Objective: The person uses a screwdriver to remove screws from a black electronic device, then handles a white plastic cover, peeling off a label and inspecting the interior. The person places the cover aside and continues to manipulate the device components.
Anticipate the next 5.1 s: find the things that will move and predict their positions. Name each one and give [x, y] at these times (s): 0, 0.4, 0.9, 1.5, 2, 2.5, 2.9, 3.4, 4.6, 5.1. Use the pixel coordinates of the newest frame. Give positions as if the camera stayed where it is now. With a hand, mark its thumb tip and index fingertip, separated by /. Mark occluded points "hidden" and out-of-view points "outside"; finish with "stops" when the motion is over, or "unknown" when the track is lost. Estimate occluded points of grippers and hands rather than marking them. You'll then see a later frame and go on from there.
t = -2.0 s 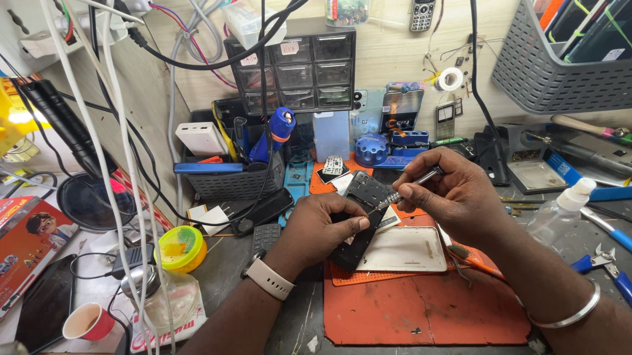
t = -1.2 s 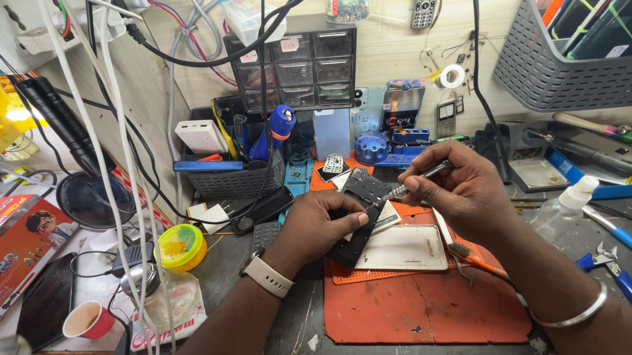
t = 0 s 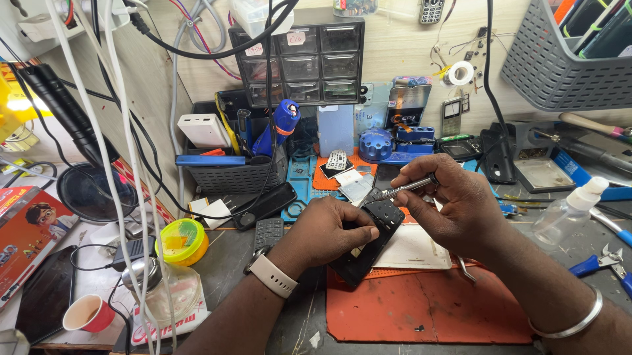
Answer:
black smartphone body: [367, 240] [366, 242] [367, 245] [371, 242] [371, 242] [371, 241] [363, 220] [364, 218] stops
silver precision screwdriver: [403, 188] [403, 192] [402, 192] [402, 190] [405, 189] [405, 187] [414, 185] stops
left hand: [374, 235]/[372, 233] [377, 238]/[373, 233] [378, 238]/[376, 234] [378, 237]/[378, 232] [377, 237]/[376, 232] [378, 238]/[377, 233] [370, 218]/[371, 216] [372, 219]/[372, 212] [372, 212]/[372, 207] [372, 210]/[371, 207]
right hand: [403, 199]/[408, 175] [390, 208]/[397, 180] [387, 211]/[396, 167] [396, 204]/[395, 166] [396, 207]/[395, 165] [393, 207]/[399, 162] [406, 191]/[415, 151] [405, 192]/[413, 152] [408, 190]/[418, 151] [412, 187]/[421, 149]

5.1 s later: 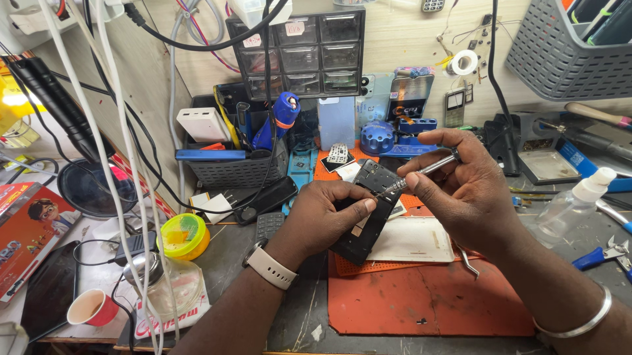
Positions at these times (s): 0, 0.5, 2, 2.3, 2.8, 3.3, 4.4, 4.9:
black smartphone body: [366, 210] [369, 224] [368, 230] [369, 227] [370, 230] [317, 181] [360, 208] [360, 210]
silver precision screwdriver: [418, 176] [424, 168] [419, 173] [420, 170] [421, 170] [406, 193] [416, 179] [410, 182]
left hand: [373, 205]/[372, 202] [364, 218]/[374, 211] [366, 222]/[374, 217] [365, 220]/[375, 214] [362, 223]/[375, 217] [309, 177]/[313, 167] [368, 221]/[369, 204] [371, 216]/[370, 211]
right hand: [413, 182]/[422, 143] [416, 174]/[432, 135] [411, 188]/[413, 157] [413, 186]/[413, 156] [410, 186]/[417, 140] [401, 205]/[396, 170] [413, 185]/[418, 148] [405, 193]/[411, 153]

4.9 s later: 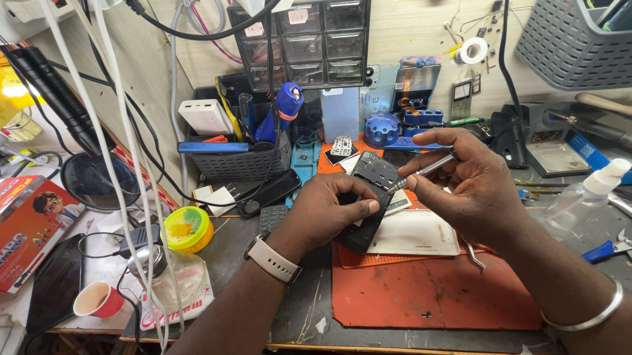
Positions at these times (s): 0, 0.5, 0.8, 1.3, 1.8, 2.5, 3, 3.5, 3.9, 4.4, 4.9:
black smartphone body: [365, 202] [361, 198] [361, 199] [361, 199] [358, 198] [357, 197] [357, 196] [359, 196] [359, 196] [363, 200] [344, 181]
silver precision screwdriver: [418, 174] [429, 166] [428, 167] [429, 169] [422, 167] [421, 166] [424, 167] [424, 167] [424, 164] [424, 168] [398, 206]
left hand: [377, 209]/[375, 204] [367, 207]/[365, 187] [365, 206]/[364, 186] [363, 203]/[365, 187] [354, 199]/[366, 177] [353, 195]/[363, 172] [353, 195]/[362, 172] [354, 194]/[364, 171] [356, 194]/[366, 171] [360, 199]/[370, 176] [339, 180]/[344, 154]
right hand: [412, 185]/[419, 144] [422, 174]/[432, 134] [418, 176]/[425, 137] [406, 182]/[421, 144] [411, 183]/[411, 140] [406, 184]/[420, 145] [408, 183]/[420, 153] [409, 179]/[423, 155] [414, 175]/[420, 141] [412, 184]/[417, 144] [392, 214]/[383, 183]

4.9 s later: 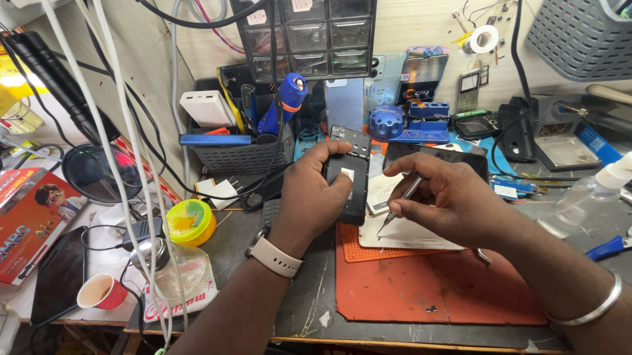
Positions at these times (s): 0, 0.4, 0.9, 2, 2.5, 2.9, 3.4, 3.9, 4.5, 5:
black smartphone body: [348, 175] [352, 177] [353, 177] [371, 197] stops
silver precision screwdriver: [403, 200] [413, 188] [415, 184] [424, 165] stops
left hand: [342, 173]/[347, 147] [348, 181]/[355, 170] [351, 181]/[357, 170] [380, 200]/[378, 195] [379, 201]/[376, 195] [380, 201]/[379, 192] [378, 198]/[380, 193] stops
right hand: [396, 209]/[387, 176] [409, 191]/[405, 160] [411, 188]/[409, 156] [423, 170]/[428, 132] [421, 174]/[427, 135] [421, 175]/[427, 135] [423, 170]/[430, 132] [420, 173]/[428, 135] stops

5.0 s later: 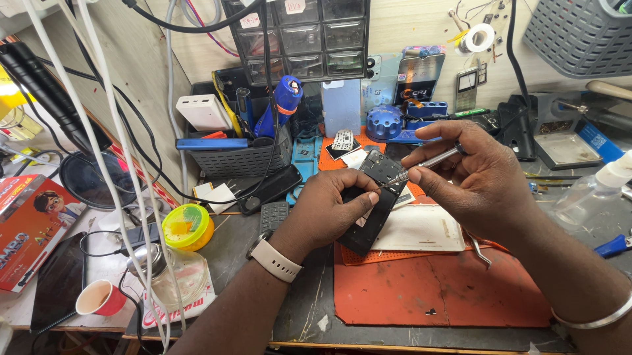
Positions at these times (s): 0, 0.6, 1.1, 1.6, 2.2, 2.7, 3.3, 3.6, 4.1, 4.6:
black smartphone body: [370, 202] [342, 179] [343, 180] [340, 180] [339, 179] [339, 179] [341, 179] [342, 180] [358, 180] [367, 185]
silver precision screwdriver: [420, 167] [403, 195] [401, 199] [397, 200] [396, 197] [398, 198] [395, 198] [397, 198] [426, 156] [425, 155]
left hand: [377, 197]/[377, 194] [342, 168]/[340, 170] [342, 168]/[341, 170] [341, 166]/[338, 168] [341, 165]/[338, 168] [338, 165]/[337, 167] [338, 162]/[340, 163] [339, 163]/[339, 166] [361, 170]/[360, 170] [370, 180]/[368, 179]
right hand: [417, 178]/[422, 139] [395, 206]/[396, 164] [392, 213]/[389, 171] [385, 219]/[381, 170] [381, 221]/[383, 172] [382, 222]/[384, 177] [390, 215]/[379, 168] [387, 215]/[377, 176] [417, 169]/[429, 132] [420, 165]/[432, 131]

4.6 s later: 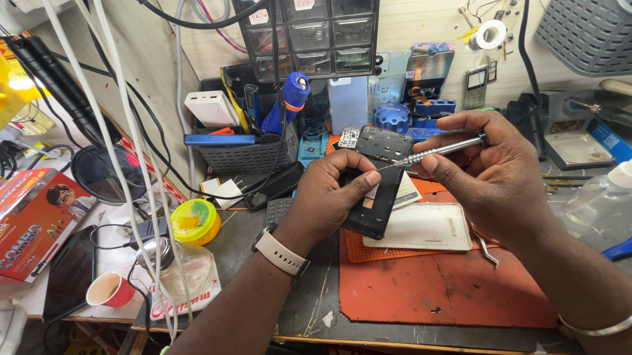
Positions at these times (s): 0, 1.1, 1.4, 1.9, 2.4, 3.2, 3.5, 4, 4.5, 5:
black smartphone body: [375, 181] [379, 183] [378, 184] [378, 184] [379, 184] [379, 184] [380, 184] [355, 170] [345, 167] [344, 167]
silver precision screwdriver: [434, 152] [435, 153] [434, 153] [436, 154] [435, 154] [437, 155] [438, 155] [467, 136] [405, 190] [414, 185]
left hand: [378, 177]/[376, 176] [380, 181]/[377, 176] [380, 181]/[377, 176] [382, 181]/[376, 181] [383, 185]/[376, 180] [384, 184]/[380, 180] [385, 185]/[382, 181] [360, 165]/[365, 143] [314, 134]/[361, 139] [309, 132]/[360, 136]
right hand: [430, 162]/[442, 128] [431, 162]/[443, 129] [431, 165]/[443, 130] [434, 163]/[446, 129] [434, 164]/[445, 130] [434, 165]/[444, 130] [433, 165]/[445, 131] [465, 138]/[491, 113] [405, 202]/[409, 167] [415, 193]/[420, 158]

